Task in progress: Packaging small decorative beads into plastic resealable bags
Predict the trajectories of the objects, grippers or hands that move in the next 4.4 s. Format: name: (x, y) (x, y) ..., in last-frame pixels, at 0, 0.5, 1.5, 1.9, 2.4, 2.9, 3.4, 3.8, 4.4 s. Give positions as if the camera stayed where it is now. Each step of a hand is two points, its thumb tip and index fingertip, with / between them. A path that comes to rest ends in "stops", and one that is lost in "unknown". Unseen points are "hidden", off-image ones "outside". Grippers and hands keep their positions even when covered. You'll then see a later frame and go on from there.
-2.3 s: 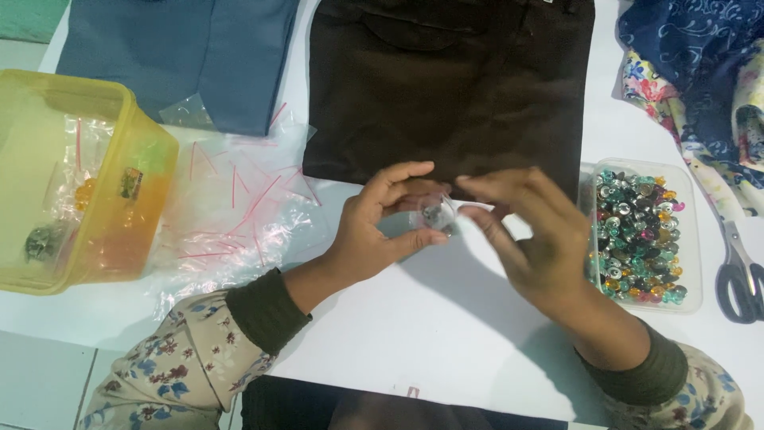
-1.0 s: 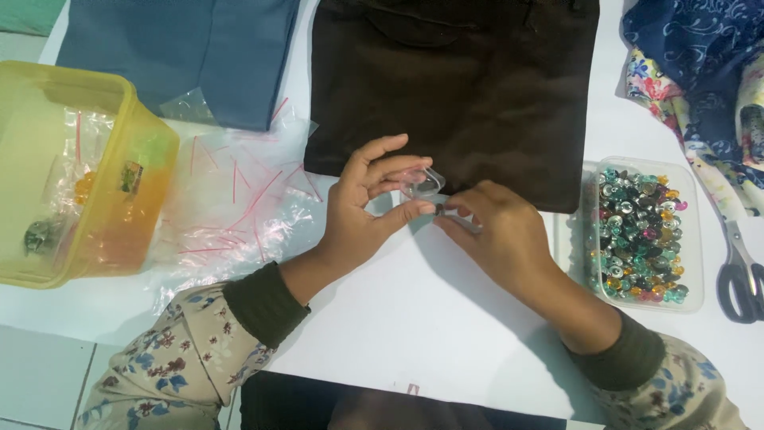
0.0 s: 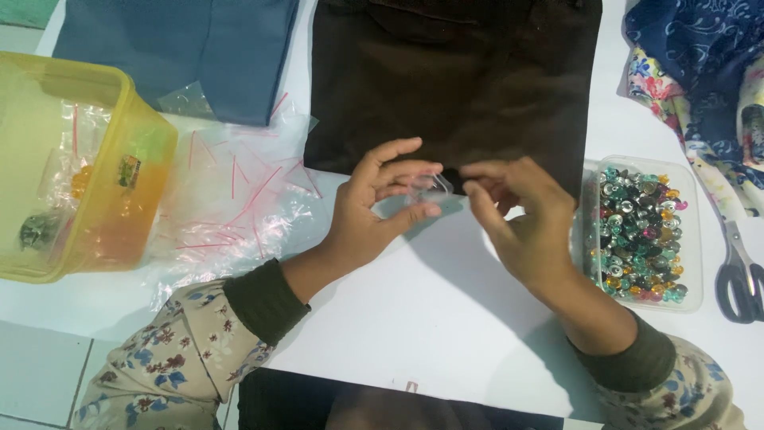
small clear resealable bag: (430, 190) (413, 182) (435, 207) (446, 211) (423, 214) (388, 208) (346, 202) (11, 220) hidden
left hand: (439, 211)/(418, 141) (415, 183)/(404, 136) (443, 227)/(438, 160) (448, 233)/(450, 202) (426, 222)/(415, 225) (405, 210)/(403, 208) (327, 241)/(314, 192) (21, 222)/outside (11, 221)/(21, 221)
right hand: (467, 187)/(468, 171) (435, 217)/(429, 213) (450, 205)/(455, 197) (464, 202)/(470, 181) (423, 222)/(423, 204) (428, 218)/(428, 209) (397, 191)/(398, 188) (95, 236)/(103, 222) (62, 222)/(40, 235)

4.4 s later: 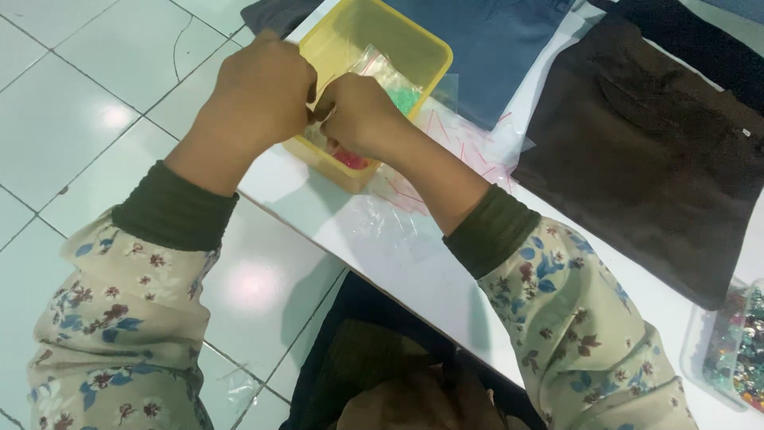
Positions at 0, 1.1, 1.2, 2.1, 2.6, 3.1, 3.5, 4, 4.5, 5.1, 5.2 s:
dark round bead: hidden hidden hidden hidden hidden hidden hidden (600, 264) (594, 259) (586, 253) (586, 253)
dark round bead: hidden hidden hidden hidden hidden hidden hidden (616, 274) (604, 262) stops
left hand: (301, 108)/(301, 111) (568, 230)/(566, 236) (606, 253)/(605, 262) (746, 327)/(756, 324) (745, 323)/(753, 320) outside outside (637, 261)/(632, 261) (633, 256)/(642, 249) outside outside
right hand: (344, 127)/(315, 128) (593, 258)/(592, 244) (638, 277)/(639, 260) outside outside outside outside (649, 284)/(655, 282) (645, 274)/(649, 269) outside outside

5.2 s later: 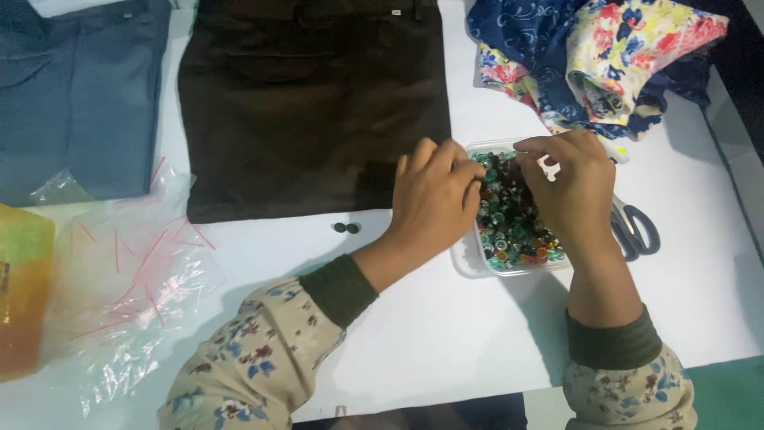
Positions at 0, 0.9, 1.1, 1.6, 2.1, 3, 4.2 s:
dark round bead: hidden hidden hidden hidden (383, 254) (355, 237) (355, 237)
left hand: (475, 185)/(476, 179) (486, 183)/(475, 181) (484, 176)/(475, 182) (485, 169)/(480, 175) (358, 226)/(358, 223) (333, 241)/(331, 232) (477, 163)/(482, 168)
right hand: (525, 154)/(524, 146) (520, 178)/(515, 169) (521, 178)/(514, 168) (519, 174)/(516, 163) (380, 251)/(374, 247) (363, 234)/(357, 228) (511, 171)/(511, 159)

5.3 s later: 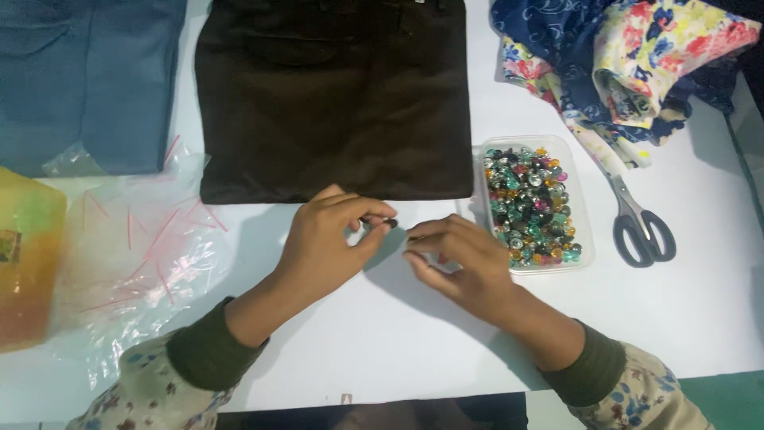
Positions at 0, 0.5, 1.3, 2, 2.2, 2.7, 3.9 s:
dark round bead: (392, 222) (357, 242) (359, 237) stops
dark round bead: (412, 240) hidden hidden (379, 228) stops
left hand: (383, 229)/(391, 218) (344, 247)/(347, 239) (380, 235)/(378, 221) (488, 214)/(502, 216) (496, 210)/(509, 207) (499, 211)/(506, 210) (500, 218)/(507, 220)
right hand: (404, 251)/(403, 248) (360, 233)/(355, 234) (404, 204)/(416, 222) (539, 224)/(530, 219) (524, 230)/(521, 211) (524, 226)/(521, 207) (553, 208)/(549, 198)

